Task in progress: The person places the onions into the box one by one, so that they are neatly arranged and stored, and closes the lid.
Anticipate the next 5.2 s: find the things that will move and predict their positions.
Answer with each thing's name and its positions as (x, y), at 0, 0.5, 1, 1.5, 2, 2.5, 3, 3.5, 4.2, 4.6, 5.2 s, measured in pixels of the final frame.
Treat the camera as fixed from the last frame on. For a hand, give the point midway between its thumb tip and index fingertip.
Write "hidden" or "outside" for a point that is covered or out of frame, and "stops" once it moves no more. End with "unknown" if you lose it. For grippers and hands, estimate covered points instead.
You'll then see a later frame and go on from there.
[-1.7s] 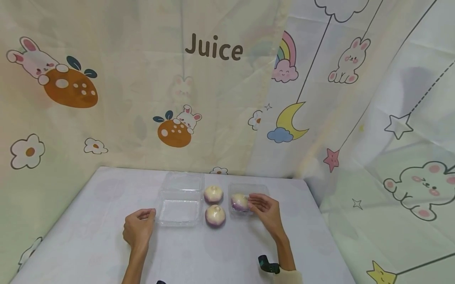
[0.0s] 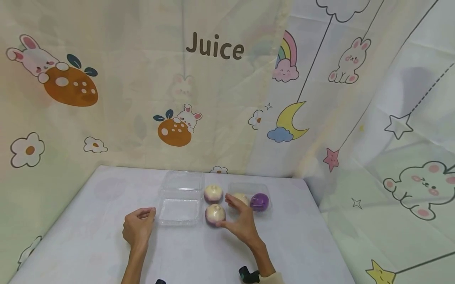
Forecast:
right hand: (222, 211) (217, 213) (215, 213) (214, 212) (215, 213) (216, 214) (217, 215) (214, 216) stops

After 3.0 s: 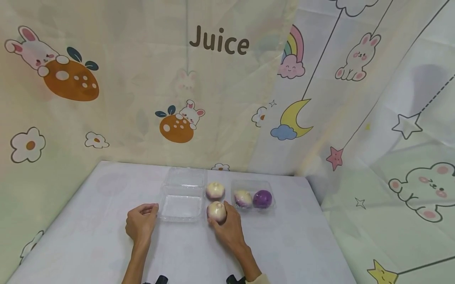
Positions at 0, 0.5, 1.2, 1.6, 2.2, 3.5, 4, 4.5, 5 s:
cream and purple onion: (217, 211) (216, 213) (215, 216) (216, 216) (216, 215) (214, 208) (213, 205) (209, 204) (207, 203)
right hand: (219, 213) (216, 214) (215, 215) (215, 216) (216, 215) (214, 209) (213, 206) (209, 203) (207, 203)

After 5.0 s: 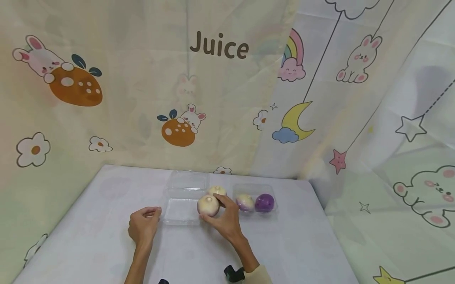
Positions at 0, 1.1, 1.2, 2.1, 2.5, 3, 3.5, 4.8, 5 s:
cream and purple onion: (208, 206) (202, 206) (201, 205) (198, 206) (197, 206) (194, 206) (192, 206) (186, 206) (185, 206)
right hand: (208, 206) (201, 205) (201, 205) (197, 206) (196, 206) (194, 207) (192, 207) (185, 206) (184, 206)

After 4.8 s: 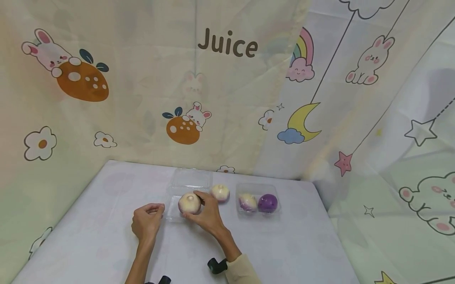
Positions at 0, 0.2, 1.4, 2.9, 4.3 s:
cream and purple onion: (190, 204) (189, 204) (186, 202) (180, 205) (178, 207)
right hand: (189, 204) (188, 204) (185, 202) (178, 206) (177, 205)

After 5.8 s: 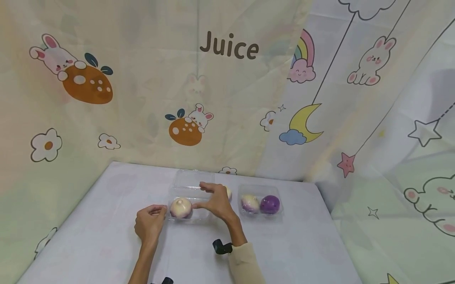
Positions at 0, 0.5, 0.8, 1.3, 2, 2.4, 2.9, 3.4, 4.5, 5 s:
right hand: (196, 196) (207, 191) (214, 189) (220, 187) (224, 189) (223, 191) (224, 193) (225, 199) (224, 191) (224, 190)

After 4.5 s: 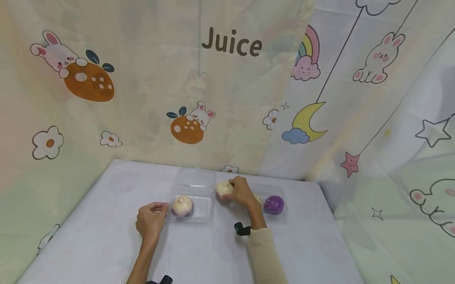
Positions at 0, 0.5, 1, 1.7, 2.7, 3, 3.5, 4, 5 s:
cream and purple onion: (225, 191) (226, 189) (222, 188) (217, 191) (215, 193) (212, 194) (207, 196) (204, 200) (202, 204)
right hand: (226, 190) (226, 189) (223, 189) (218, 192) (216, 194) (213, 195) (208, 198) (205, 201) (202, 205)

